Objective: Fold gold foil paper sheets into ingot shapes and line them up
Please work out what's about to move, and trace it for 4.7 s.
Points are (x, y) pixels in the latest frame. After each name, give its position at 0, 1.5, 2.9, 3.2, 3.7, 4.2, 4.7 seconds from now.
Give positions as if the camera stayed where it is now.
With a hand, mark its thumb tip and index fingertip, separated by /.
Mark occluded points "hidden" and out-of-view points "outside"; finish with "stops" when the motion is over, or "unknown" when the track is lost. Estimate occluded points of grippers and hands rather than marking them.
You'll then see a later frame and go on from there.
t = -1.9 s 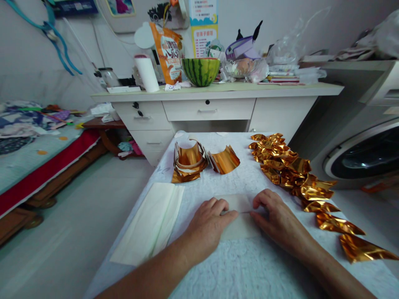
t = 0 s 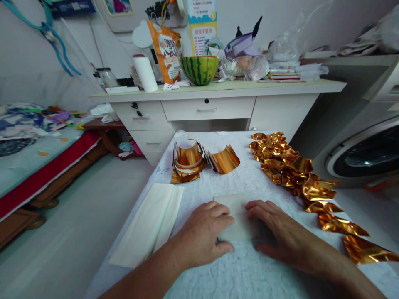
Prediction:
left hand: (234, 254)/(236, 226) (231, 233)/(233, 226) (227, 212)/(229, 215) (226, 212)/(228, 214) (226, 213)/(228, 215) (226, 210)/(227, 214) (225, 210)/(226, 214)
right hand: (263, 245)/(248, 216) (266, 227)/(247, 216) (249, 208)/(249, 217) (247, 210)/(251, 215) (249, 210)/(252, 199) (249, 210)/(253, 204) (249, 208)/(252, 207)

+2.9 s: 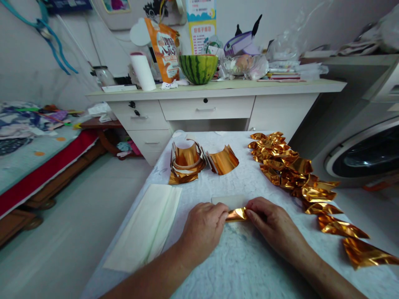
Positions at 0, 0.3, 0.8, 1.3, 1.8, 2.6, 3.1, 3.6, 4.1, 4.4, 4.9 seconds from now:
left hand: (225, 214)/(228, 217) (224, 214)/(227, 216) (225, 214)/(226, 217) (224, 212)/(226, 215) (224, 211)/(225, 216) (223, 211)/(225, 215) (223, 210)/(225, 215) (222, 211)/(224, 215) (222, 211)/(224, 215) (223, 212)/(224, 215) (220, 214)/(222, 206)
right hand: (248, 210)/(247, 219) (246, 212)/(249, 217) (247, 212)/(251, 201) (247, 211)/(252, 205) (247, 210)/(251, 209) (248, 209)/(250, 208) (247, 208)/(248, 208) (251, 206)/(248, 210) (250, 205)/(249, 211) (247, 206)/(244, 216) (237, 215)/(239, 218)

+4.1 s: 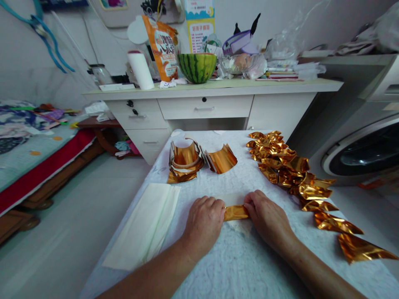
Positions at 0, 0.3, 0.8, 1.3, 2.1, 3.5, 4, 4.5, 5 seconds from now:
gold foil paper sheet with white back: (234, 210) (233, 211) (227, 212) (224, 210) stops
left hand: (221, 209)/(223, 213) (222, 210)/(222, 213) (219, 212)/(220, 204) (215, 212)/(217, 199) (214, 211)/(214, 210) (215, 210)/(214, 211) (216, 213)/(210, 209) (216, 214)/(214, 211) (216, 213)/(209, 208)
right hand: (249, 203)/(247, 209) (245, 204)/(242, 214) (235, 213)/(237, 216) (232, 210)/(236, 211) (229, 213)/(236, 212) (232, 210)/(230, 208) stops

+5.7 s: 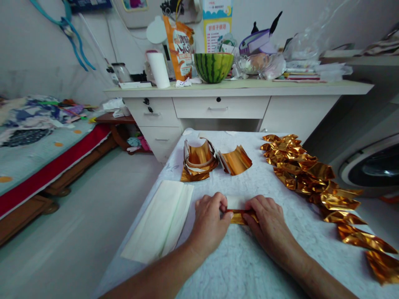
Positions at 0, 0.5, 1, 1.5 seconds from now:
left hand: (227, 213)/(227, 209) (227, 213)/(225, 191) stops

